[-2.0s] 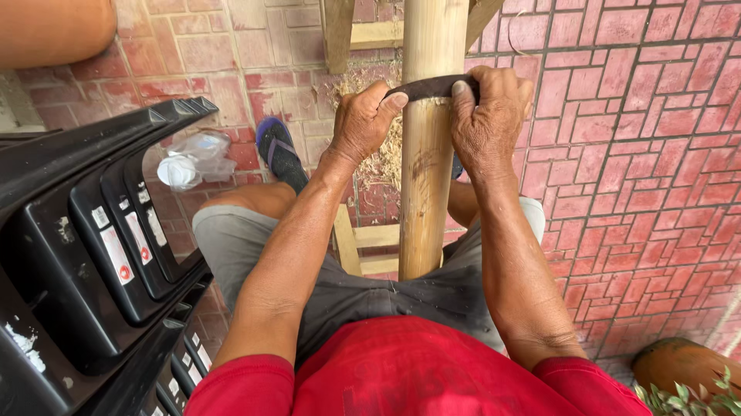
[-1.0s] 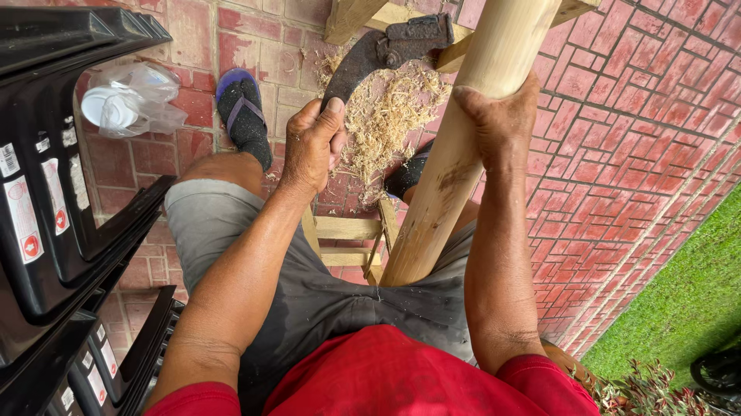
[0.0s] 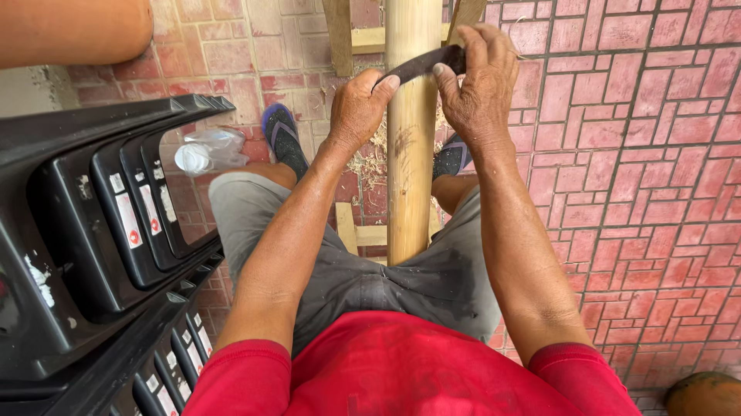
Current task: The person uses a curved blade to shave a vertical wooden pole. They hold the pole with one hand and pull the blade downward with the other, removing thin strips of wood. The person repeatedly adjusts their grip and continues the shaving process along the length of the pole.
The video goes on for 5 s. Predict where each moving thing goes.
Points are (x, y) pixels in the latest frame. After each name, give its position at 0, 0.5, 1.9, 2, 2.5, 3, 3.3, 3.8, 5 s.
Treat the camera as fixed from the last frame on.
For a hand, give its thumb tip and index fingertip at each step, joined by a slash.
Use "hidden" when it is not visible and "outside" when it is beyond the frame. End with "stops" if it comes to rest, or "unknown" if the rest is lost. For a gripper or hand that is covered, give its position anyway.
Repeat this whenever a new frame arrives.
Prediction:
curved metal blade: (426, 62) (429, 64) (426, 136) (423, 162) (433, 79) (430, 127) (426, 154) (419, 213) (421, 206)
left hand: (394, 77)/(382, 90) (402, 59)/(387, 73) (396, 148)/(377, 156) (394, 173)/(376, 179) (404, 93)/(390, 93) (401, 141)/(386, 149) (398, 168)/(382, 172) (397, 222)/(385, 216) (399, 213)/(383, 216)
right hand: (442, 65)/(465, 37) (441, 49)/(455, 49) (440, 135)/(454, 126) (437, 161)/(450, 153) (455, 80)/(462, 64) (444, 126)/(452, 120) (442, 156)/(450, 149) (439, 214)/(446, 208) (438, 203)/(448, 192)

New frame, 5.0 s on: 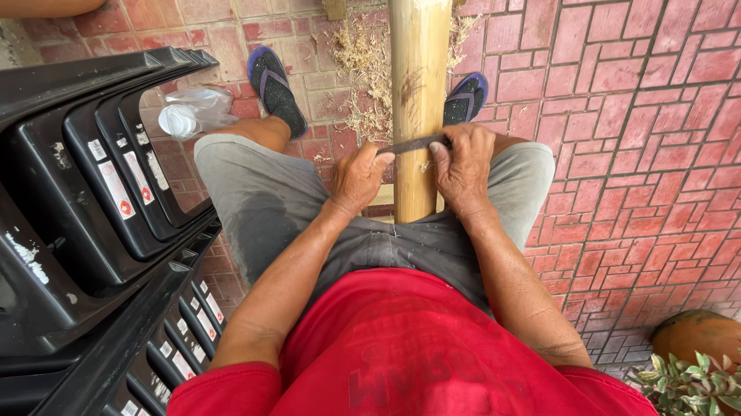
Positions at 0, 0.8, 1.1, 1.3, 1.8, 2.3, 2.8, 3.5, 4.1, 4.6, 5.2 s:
curved metal blade: (417, 143) (440, 25) (436, 64) (438, 60) (439, 3) (442, 4) (432, 34) (425, 154) (381, 79) (434, 15) (435, 22)
left hand: (393, 153)/(376, 157) (416, 34)/(398, 35) (412, 72)/(391, 77) (413, 74)/(392, 77) (408, 17)/(386, 24) (407, 37)/(388, 50) (404, 13)/(388, 23) (402, 156)/(379, 162) (399, 151)/(400, 119) (407, 31)/(394, 38) (402, 42)/(387, 56)
right hand: (435, 140)/(446, 126) (455, 29)/(478, 1) (446, 64)/(471, 49) (447, 65)/(471, 52) (458, 6)/outside (454, 31)/(480, 18) outside (437, 156)/(455, 146) (389, 181)/(391, 155) (464, 6)/outside (462, 26)/(483, 23)

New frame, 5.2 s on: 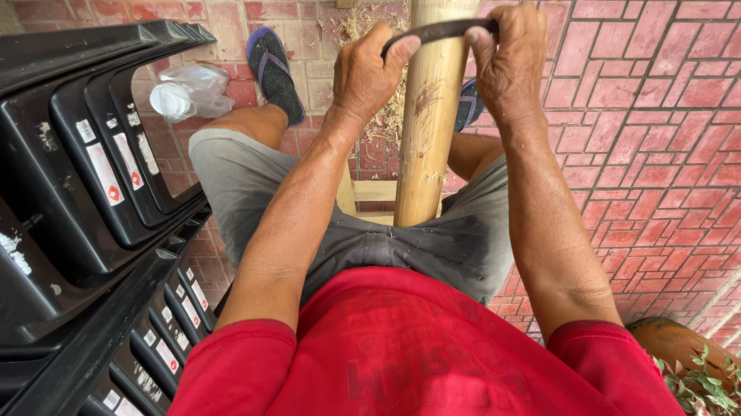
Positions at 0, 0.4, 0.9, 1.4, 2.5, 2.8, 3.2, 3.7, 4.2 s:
curved metal blade: (443, 29) (442, 1) (444, 6) (442, 30) (452, 39) (444, 74) (425, 154) (446, 40) (433, 88)
left hand: (411, 46)/(394, 59) (413, 21)/(393, 30) (415, 24)/(394, 44) (413, 32)/(400, 50) (420, 55)/(404, 71) (415, 86)/(391, 97) (399, 167)/(389, 162) (422, 49)/(398, 54) (411, 102)/(386, 108)
right hand: (470, 34)/(489, 34) (475, 7)/outside (465, 19)/(478, 12) (468, 16)/(488, 22) (470, 47)/(479, 45) (462, 72)/(478, 70) (442, 157)/(455, 149) (469, 40)/(480, 32) (448, 89)/(466, 80)

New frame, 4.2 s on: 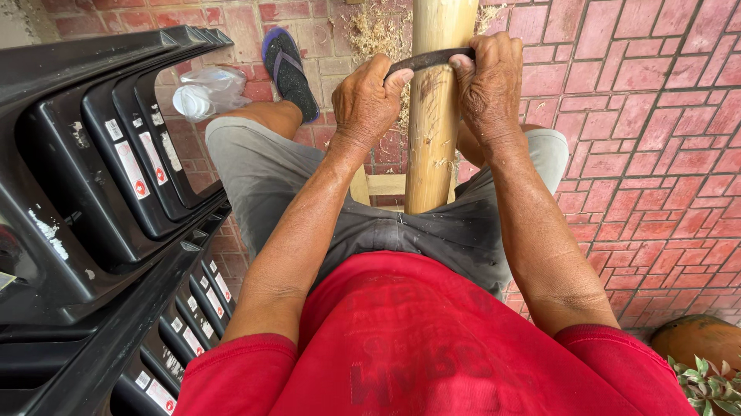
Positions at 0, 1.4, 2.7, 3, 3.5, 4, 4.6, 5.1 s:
curved metal blade: (433, 58) (432, 12) outside (442, 119) (445, 4) outside (455, 19) (449, 13)
left hand: (411, 74)/(385, 81) (402, 43)/(387, 46) (408, 18)/(392, 27) (410, 123)/(394, 127) (422, 25)/(409, 3) (433, 4)/(415, 3) (431, 28)/(409, 42) (421, 30)/(400, 44)

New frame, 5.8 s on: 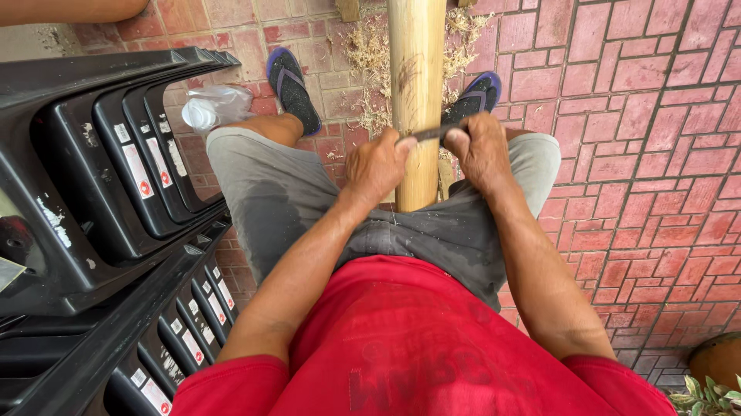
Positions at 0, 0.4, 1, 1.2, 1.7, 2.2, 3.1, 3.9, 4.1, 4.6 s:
curved metal blade: (431, 133) (427, 151) (438, 10) (440, 9) outside outside outside (441, 21) outside outside
left hand: (413, 132)/(395, 138) (403, 161)/(393, 161) (413, 13)/(394, 18) (415, 15)/(401, 16) (407, 16)/(392, 27) (413, 6)/(395, 14) (421, 20)/(402, 29) (414, 8)/(400, 19) stops
right hand: (446, 122)/(459, 120) (444, 151)/(455, 135) (456, 3)/outside (457, 8)/(475, 9) (462, 5)/(485, 3) outside (468, 8)/(477, 15) (466, 2)/(483, 10) (467, 6)/(485, 12) (469, 4)/(485, 4)

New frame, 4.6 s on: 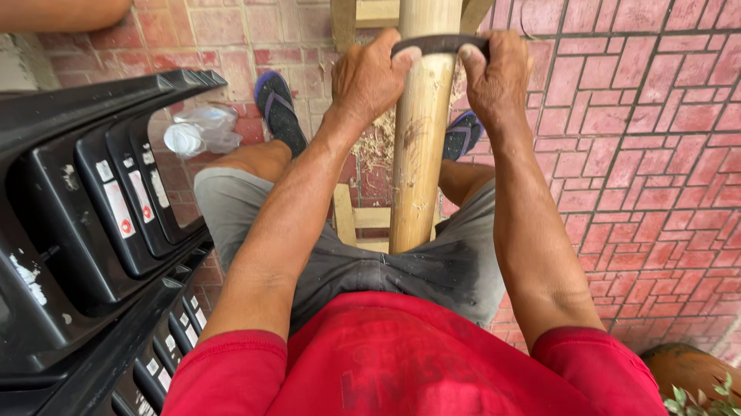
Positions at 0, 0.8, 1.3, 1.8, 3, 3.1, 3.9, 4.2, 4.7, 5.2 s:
curved metal blade: (440, 43) (433, 88) (427, 155) (443, 44) (436, 62) (435, 66) (433, 84) (429, 93) (421, 146) (424, 160)
left hand: (411, 66)/(396, 74) (413, 77)/(404, 84) (404, 151)/(392, 156) (418, 64)/(402, 66) (409, 82)/(393, 82) (411, 81)/(394, 80) (408, 112)/(392, 117) (406, 108)/(391, 113) (400, 159)/(384, 159) (403, 166)/(389, 167)
right hand: (458, 64)/(472, 64) (459, 72)/(478, 75) (453, 153)/(467, 144) (459, 61)/(475, 62) (454, 70)/(472, 65) (455, 68)/(473, 63) (448, 103)/(464, 94) (444, 101)/(460, 94) (441, 154)/(454, 144) (444, 160)/(458, 150)

